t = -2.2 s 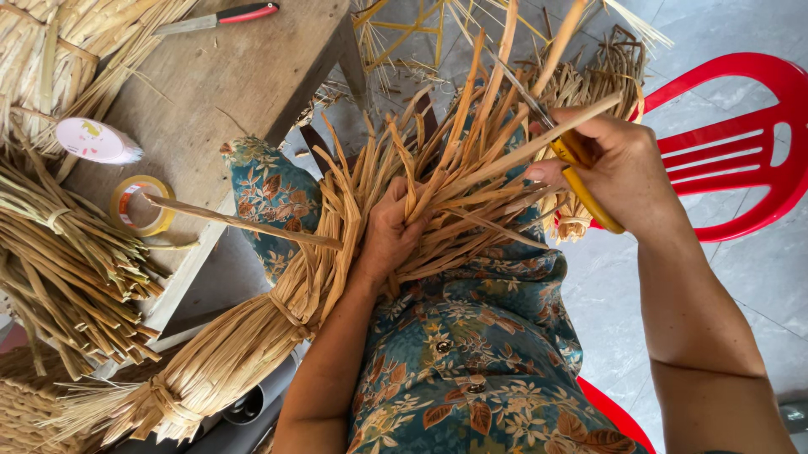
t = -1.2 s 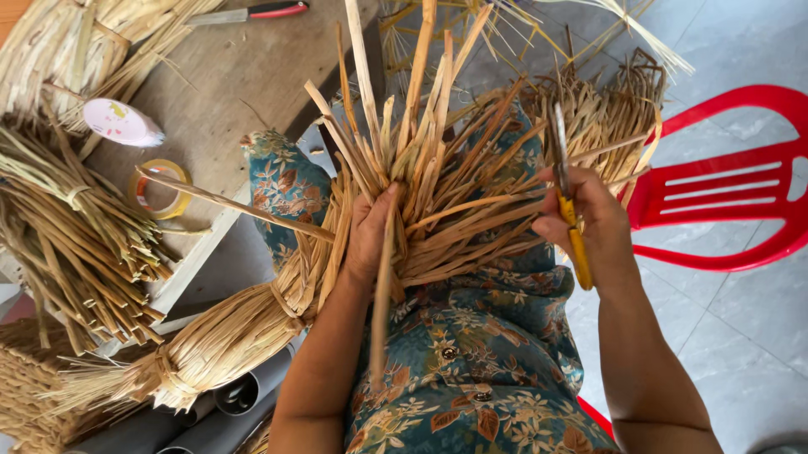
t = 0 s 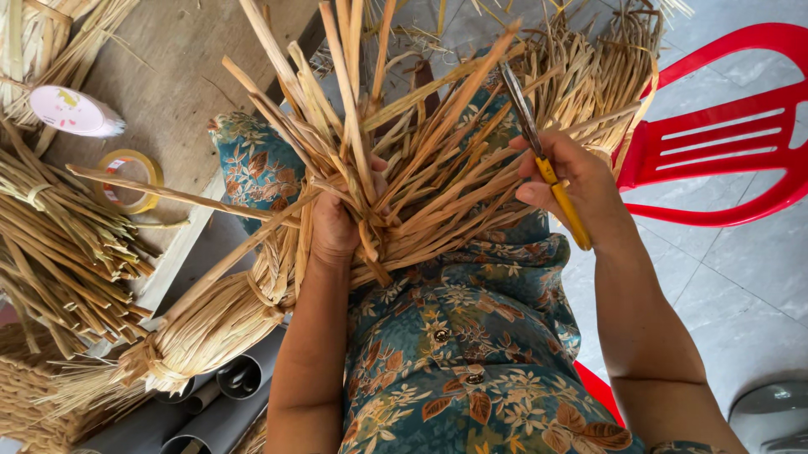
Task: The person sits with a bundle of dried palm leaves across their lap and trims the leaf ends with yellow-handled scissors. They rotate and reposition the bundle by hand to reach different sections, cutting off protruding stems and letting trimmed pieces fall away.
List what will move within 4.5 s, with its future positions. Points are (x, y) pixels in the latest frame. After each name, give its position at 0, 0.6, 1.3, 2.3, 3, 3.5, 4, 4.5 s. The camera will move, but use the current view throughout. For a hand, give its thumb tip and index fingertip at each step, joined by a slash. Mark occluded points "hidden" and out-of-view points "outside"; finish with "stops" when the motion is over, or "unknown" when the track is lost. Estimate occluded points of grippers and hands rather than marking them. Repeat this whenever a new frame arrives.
yellow-handled scissors: (540, 158) (543, 154) (546, 152) (508, 221) (536, 195) (537, 204) (498, 232) (501, 254)
tied bundle of dried palm leaves: (341, 233) (350, 242) (349, 238) (345, 231) (339, 223) (341, 222) (342, 225) (351, 219)
left hand: (347, 176)/(381, 167) (352, 170)/(389, 163) (351, 165)/(388, 162) (314, 139)/(343, 126) (265, 151)/(301, 131) (269, 155)/(304, 130) (265, 151)/(306, 133) (329, 121)/(314, 98)
right hand: (516, 196)/(518, 147) (527, 174)/(523, 157) (528, 166)/(529, 153) (497, 256)/(505, 196) (513, 237)/(527, 174) (526, 241)/(539, 187) (490, 264)/(477, 224) (487, 282)/(486, 229)

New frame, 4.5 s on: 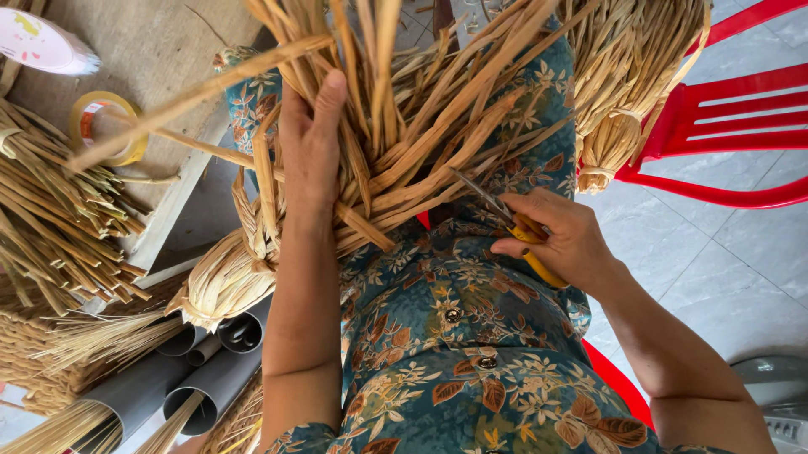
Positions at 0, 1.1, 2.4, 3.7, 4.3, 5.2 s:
yellow-handled scissors: (515, 227) (535, 194) (519, 199) (623, 164) (699, 182) (564, 197)
tied bundle of dried palm leaves: (356, 183) (351, 173) (347, 173) (297, 187) (347, 180) (364, 179)
left hand: (335, 69)/(317, 40) (438, 176)/(426, 168) (438, 153)/(428, 145) (236, 141)/(248, 113) (321, 125)/(347, 112) (360, 149)/(366, 126)
right hand: (497, 256)/(501, 200) (512, 219)/(511, 183) (493, 229)/(500, 180) (607, 173)/(595, 148) (665, 203)/(662, 166) (542, 229)/(555, 170)

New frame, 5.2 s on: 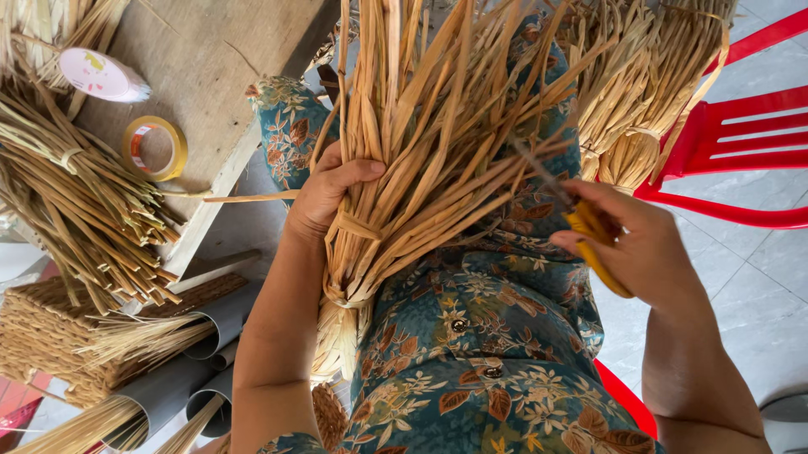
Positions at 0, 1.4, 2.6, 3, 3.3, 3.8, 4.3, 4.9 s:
yellow-handled scissors: (574, 214) (532, 195) (553, 171) (544, 173) (539, 184) (533, 205) (512, 204) (491, 201)
tied bundle of dried palm leaves: (379, 195) (390, 203) (391, 203) (391, 203) (389, 208) stops
left hand: (375, 167)/(381, 145) (388, 165)/(392, 148) (443, 440)/(434, 439) (496, 432)/(521, 398) (461, 150)/(429, 80) (414, 139)/(418, 127) (399, 138)/(402, 107) (396, 138)/(390, 105)
right hand: (552, 247)/(565, 188) (504, 229)/(508, 178) (533, 191)/(538, 167) (525, 197)/(534, 169) (519, 205)/(539, 168) (512, 234)/(521, 183) (488, 238)/(500, 180) (463, 231)/(481, 174)

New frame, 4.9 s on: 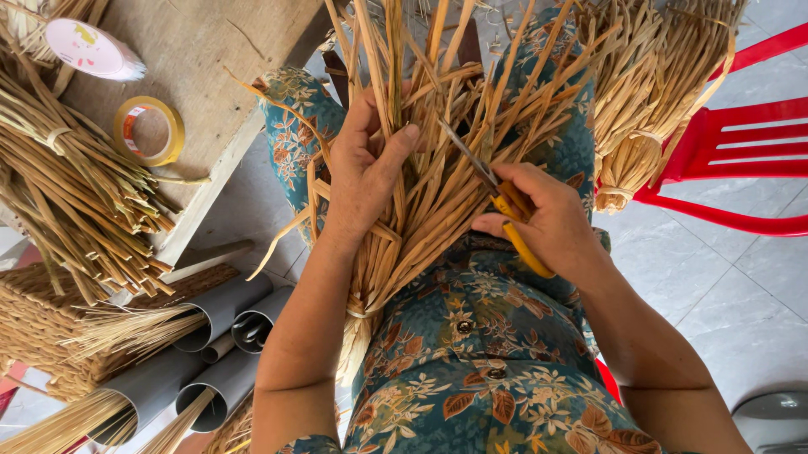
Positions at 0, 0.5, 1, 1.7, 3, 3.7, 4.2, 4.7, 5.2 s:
yellow-handled scissors: (500, 199) (489, 200) (497, 197) (500, 200) (521, 189) (558, 182) (499, 208) stops
left hand: (408, 131)/(403, 97) (408, 130)/(403, 116) (433, 150)/(432, 138) (420, 137)/(410, 118) (423, 137)/(414, 121) (424, 179)/(421, 150) (404, 154)/(411, 142) (422, 177)/(408, 148) (422, 177)/(409, 141)
right hand: (472, 228)/(491, 172) (468, 231)/(480, 179) (473, 226)/(484, 176) (476, 229)/(483, 181) (497, 208)/(499, 173) (528, 207)/(530, 169) (474, 238)/(484, 188) (473, 233)/(485, 181) (472, 235)/(488, 180)

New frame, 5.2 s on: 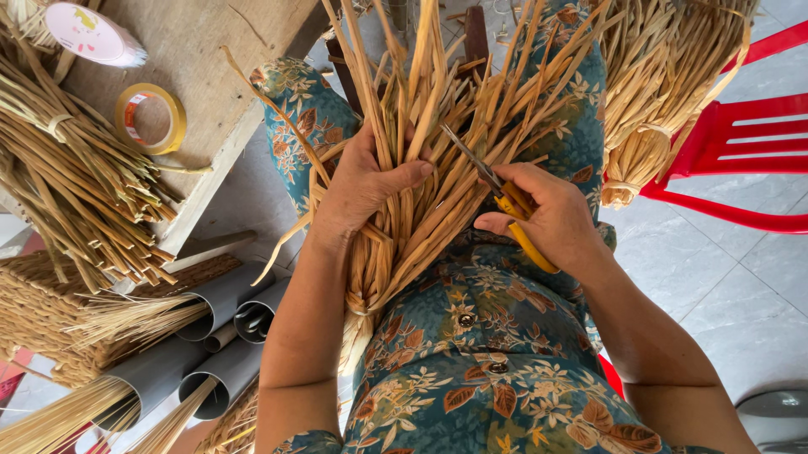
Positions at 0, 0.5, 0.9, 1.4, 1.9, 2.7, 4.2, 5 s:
yellow-handled scissors: (501, 197) (507, 200) (511, 197) (545, 212) (581, 193) (538, 189) (513, 150) (517, 166)
tied bundle of dried palm leaves: (399, 204) (398, 204) (398, 205) (400, 207) (375, 201) (391, 192) stops
left hand: (426, 169)/(413, 132) (423, 163)/(407, 129) (424, 165)/(409, 132) (411, 149)/(357, 75) (428, 175)/(426, 126) (411, 142)/(416, 117) (432, 152)/(434, 135) (419, 150)/(431, 148)
right hand: (475, 228)/(493, 173) (481, 228)/(499, 175) (490, 221)/(495, 187) (523, 233)/(532, 202) (565, 207)/(564, 187) (507, 219)/(522, 166) (480, 185)/(499, 133) (488, 188)/(501, 155)

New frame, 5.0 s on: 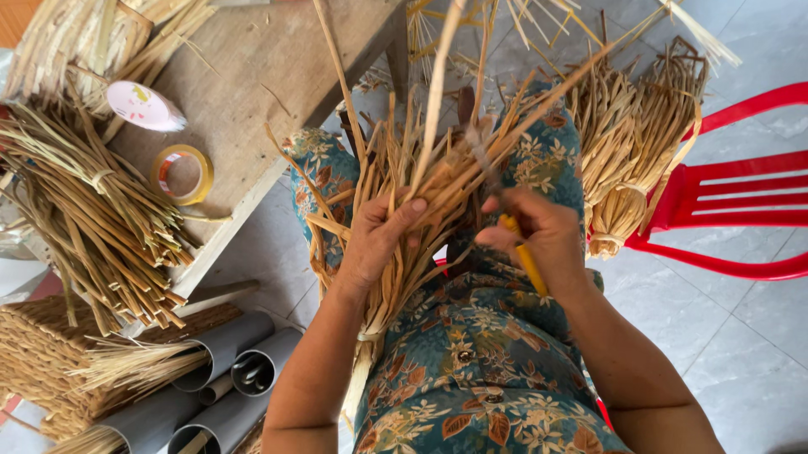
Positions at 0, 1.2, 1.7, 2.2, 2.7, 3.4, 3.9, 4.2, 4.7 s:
yellow-handled scissors: (508, 217) (576, 175) (529, 220) (459, 219) (517, 173) (517, 209) (521, 216) (519, 201) (543, 200)
tied bundle of dried palm leaves: (391, 246) (385, 242) (371, 251) (373, 250) (381, 243) (389, 249) stops
left hand: (420, 203)/(431, 201) (371, 200)/(386, 198) (309, 200)/(338, 185) (291, 211)/(324, 199) (344, 185)/(261, 160) (396, 147)/(408, 138) (377, 145)/(389, 148) (390, 155)/(401, 156) (344, 154)/(289, 120)
right hand: (483, 236)/(493, 208) (560, 187)/(548, 172) (509, 234)/(508, 217) (461, 217)/(443, 225) (481, 191)/(499, 156) (487, 232)/(515, 188) (487, 247)/(508, 187) (484, 232)/(505, 183) (528, 204)/(523, 195)

